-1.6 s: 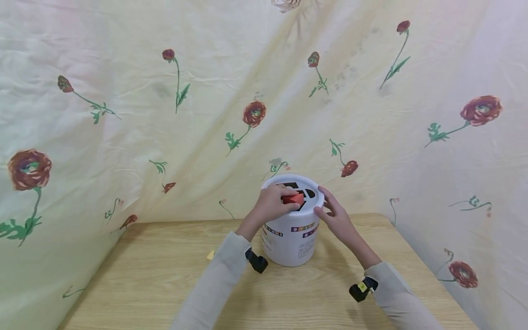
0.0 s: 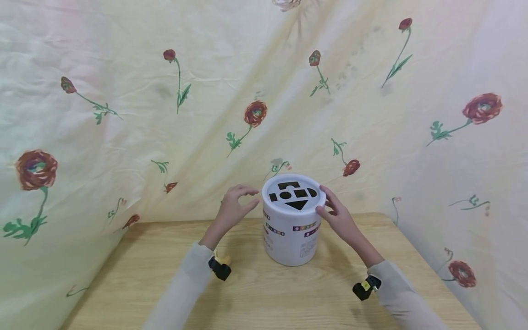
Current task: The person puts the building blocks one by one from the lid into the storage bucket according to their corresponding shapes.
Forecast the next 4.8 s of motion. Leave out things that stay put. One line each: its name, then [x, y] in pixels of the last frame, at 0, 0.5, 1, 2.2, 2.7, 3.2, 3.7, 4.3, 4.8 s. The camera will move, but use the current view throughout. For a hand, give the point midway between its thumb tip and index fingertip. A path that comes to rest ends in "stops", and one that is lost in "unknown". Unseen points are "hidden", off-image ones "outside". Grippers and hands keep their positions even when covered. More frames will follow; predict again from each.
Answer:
yellow arch block: [217, 258] [217, 258] [217, 258] [224, 258] [227, 253] [230, 228] [246, 193] [273, 180] [288, 184]
left hand: [267, 197] [244, 218] [229, 245] [228, 257] [230, 252] [232, 228] [250, 196] [275, 182] [289, 182]

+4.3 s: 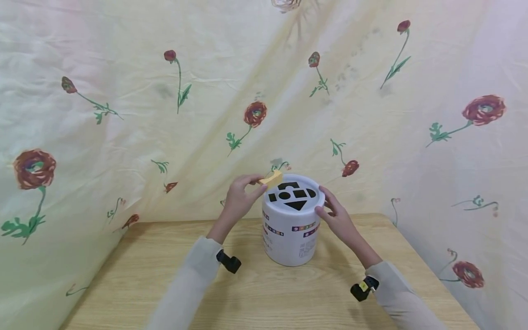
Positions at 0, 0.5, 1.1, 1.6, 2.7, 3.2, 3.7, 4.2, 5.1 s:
yellow arch block: [271, 180] [286, 183] stops
left hand: [274, 182] [289, 182] [293, 183] [293, 187] [292, 181] stops

